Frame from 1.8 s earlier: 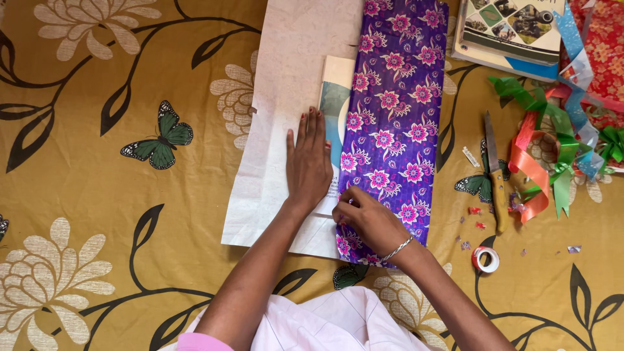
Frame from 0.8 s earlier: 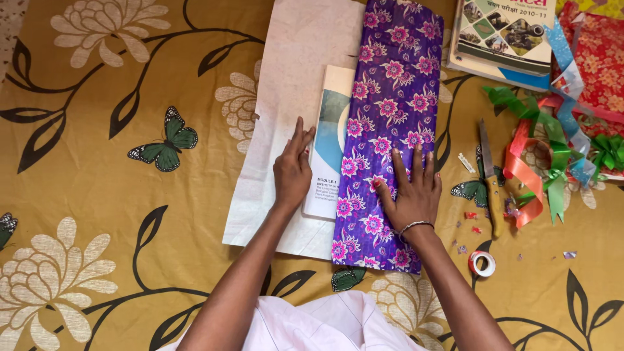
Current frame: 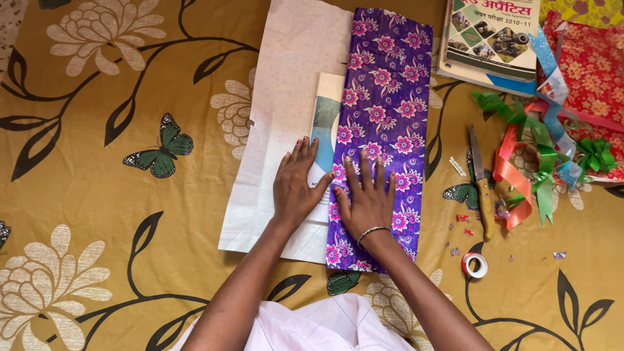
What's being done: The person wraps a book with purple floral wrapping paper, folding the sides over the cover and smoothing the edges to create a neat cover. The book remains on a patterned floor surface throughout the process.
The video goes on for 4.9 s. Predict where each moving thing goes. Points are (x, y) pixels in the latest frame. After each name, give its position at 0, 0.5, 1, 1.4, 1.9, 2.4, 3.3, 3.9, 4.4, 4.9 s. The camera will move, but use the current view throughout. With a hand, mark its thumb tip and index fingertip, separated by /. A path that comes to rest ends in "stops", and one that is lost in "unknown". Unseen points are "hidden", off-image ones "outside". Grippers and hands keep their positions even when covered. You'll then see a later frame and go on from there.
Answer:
left hand: (333, 173)/(314, 139) (342, 178)/(341, 148) (339, 131)/(342, 104) (340, 125)/(342, 98) (350, 102)/(343, 72) (343, 83)/(337, 59) (346, 64)/(339, 69) (348, 48)/(344, 53) (353, 21)/(349, 29) (345, 14)/(344, 15)
right hand: (336, 189)/(346, 156) (336, 191)/(342, 158) (337, 188)/(340, 156) (347, 129)/(358, 97) (346, 134)/(356, 100) (347, 130)/(352, 102) (345, 96)/(349, 69) (343, 95)/(349, 70) (343, 92)/(349, 67) (343, 90)/(349, 65)

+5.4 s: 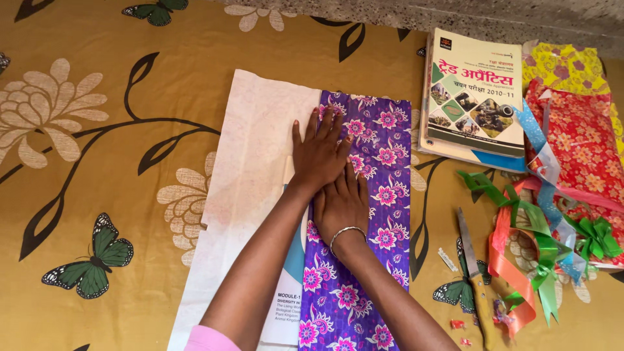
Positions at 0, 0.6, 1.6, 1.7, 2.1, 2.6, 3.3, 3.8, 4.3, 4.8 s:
left hand: (348, 138)/(338, 114) (345, 133)/(328, 105) (351, 130)/(329, 101) (351, 130)/(329, 101) (348, 129)/(328, 101) (350, 129)/(328, 100) (344, 129)/(331, 100) (348, 127)/(331, 92) stops
right hand: (319, 190)/(327, 164) (339, 190)/(337, 175) (377, 151)/(406, 134) (376, 143)/(407, 127) (377, 126)/(405, 113) (387, 108)/(411, 93) (384, 128)/(409, 103) (366, 162)/(380, 134) stops

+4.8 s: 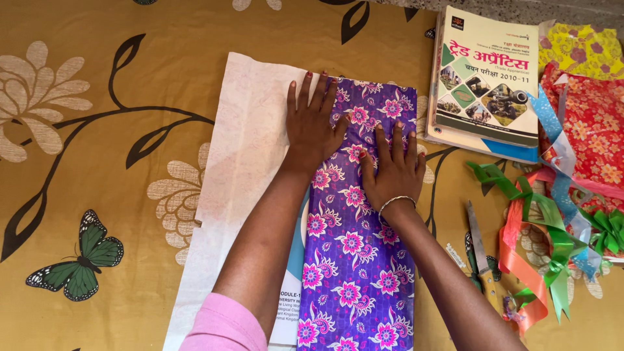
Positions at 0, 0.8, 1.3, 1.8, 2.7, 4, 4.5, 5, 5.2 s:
purple floral wrapping paper: (306, 215) (305, 217) (304, 216) (307, 215) (307, 218) (298, 224) (297, 228) stops
left hand: (348, 115)/(332, 78) (337, 169)/(332, 135) (335, 165)/(329, 134) (358, 213)/(346, 174) (333, 262)/(330, 223) (312, 327)/(311, 269) (278, 298)/(287, 258) stops
right hand: (363, 154)/(380, 127) (364, 154)/(382, 128) (361, 200)/(381, 166) (364, 196)/(385, 162) (356, 239)/(378, 203) (331, 305)/(345, 264) (312, 324)/(288, 315) (298, 312)/(292, 305) (296, 312)/(290, 302)

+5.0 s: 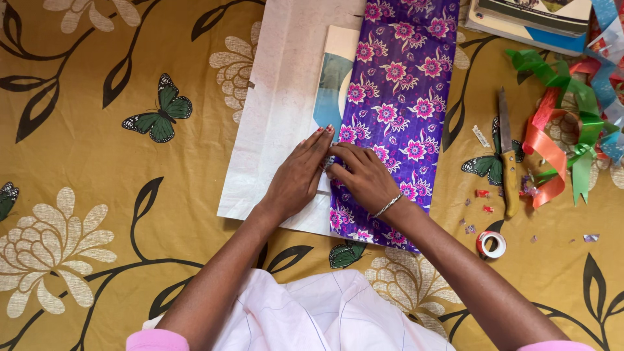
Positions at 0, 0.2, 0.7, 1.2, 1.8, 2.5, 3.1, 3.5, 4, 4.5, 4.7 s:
left hand: (322, 163)/(330, 128) (321, 164)/(330, 129) (326, 174)/(339, 140) (330, 179)/(345, 148) (331, 180)/(346, 148) (332, 183)/(345, 150) (332, 181)/(345, 151) (335, 185)/(352, 158) (341, 200)/(353, 160) (363, 195)/(365, 153) (387, 196)/(402, 160)
right hand: (339, 177)/(334, 171) (337, 178)/(332, 169) (337, 176)/(333, 159) (328, 197)/(340, 166) (332, 194)/(340, 166) (320, 224)/(342, 166) (331, 214)/(341, 175) (362, 242)/(365, 211) (389, 215)/(388, 191) (393, 206)/(395, 170) (392, 206)/(395, 170)

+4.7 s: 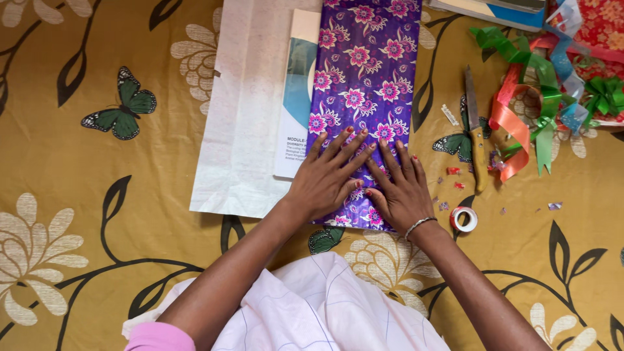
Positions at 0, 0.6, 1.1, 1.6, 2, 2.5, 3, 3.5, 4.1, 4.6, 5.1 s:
purple floral wrapping paper: (311, 93) (314, 93) (313, 94) (314, 92) (319, 91) (319, 91) (324, 90) (324, 90) (323, 90) (330, 78) (333, 73)
left hand: (360, 182)/(372, 144) (358, 190)/(370, 150) (356, 197)/(370, 151) (352, 208)/(368, 151) (353, 212)/(366, 151) (369, 180)/(363, 117) (375, 190)/(378, 117) (374, 191)/(377, 117) (375, 191)/(376, 116) (390, 124)/(377, 78) (391, 52)/(370, 10)
right hand: (366, 191)/(367, 155) (388, 202)/(383, 165) (390, 234)/(389, 184) (352, 217)/(364, 166) (363, 203)/(367, 167) (354, 172)/(363, 133) (363, 192)/(374, 143) (407, 133)/(444, 103) (386, 96)/(407, 62) (385, 114)/(405, 75) (388, 113)/(409, 77)

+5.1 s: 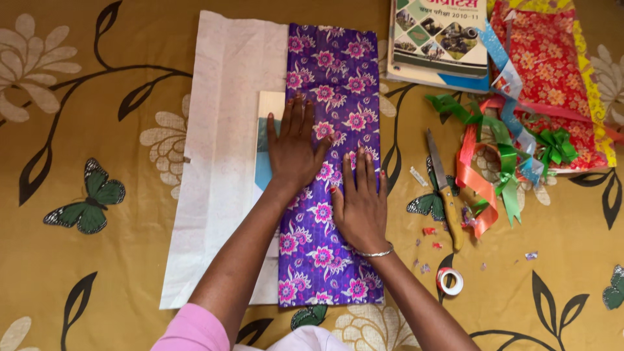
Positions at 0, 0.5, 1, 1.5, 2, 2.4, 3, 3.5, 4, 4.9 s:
left hand: (330, 135)/(307, 102) (329, 134)/(298, 98) (326, 133)/(299, 97) (325, 133)/(298, 96) (325, 132)/(297, 96) (325, 131)/(296, 96) (326, 131)/(297, 94) (321, 134)/(307, 100) (300, 93)/(290, 66) (309, 128)/(300, 97)
right hand: (335, 190)/(349, 156) (342, 150)/(381, 129) (332, 103)/(370, 77) (338, 113)/(370, 94) (336, 89)/(369, 72) (334, 86)/(367, 65) (343, 60)/(364, 35) (333, 105)/(345, 77) (327, 108)/(323, 81) (329, 106)/(328, 79)

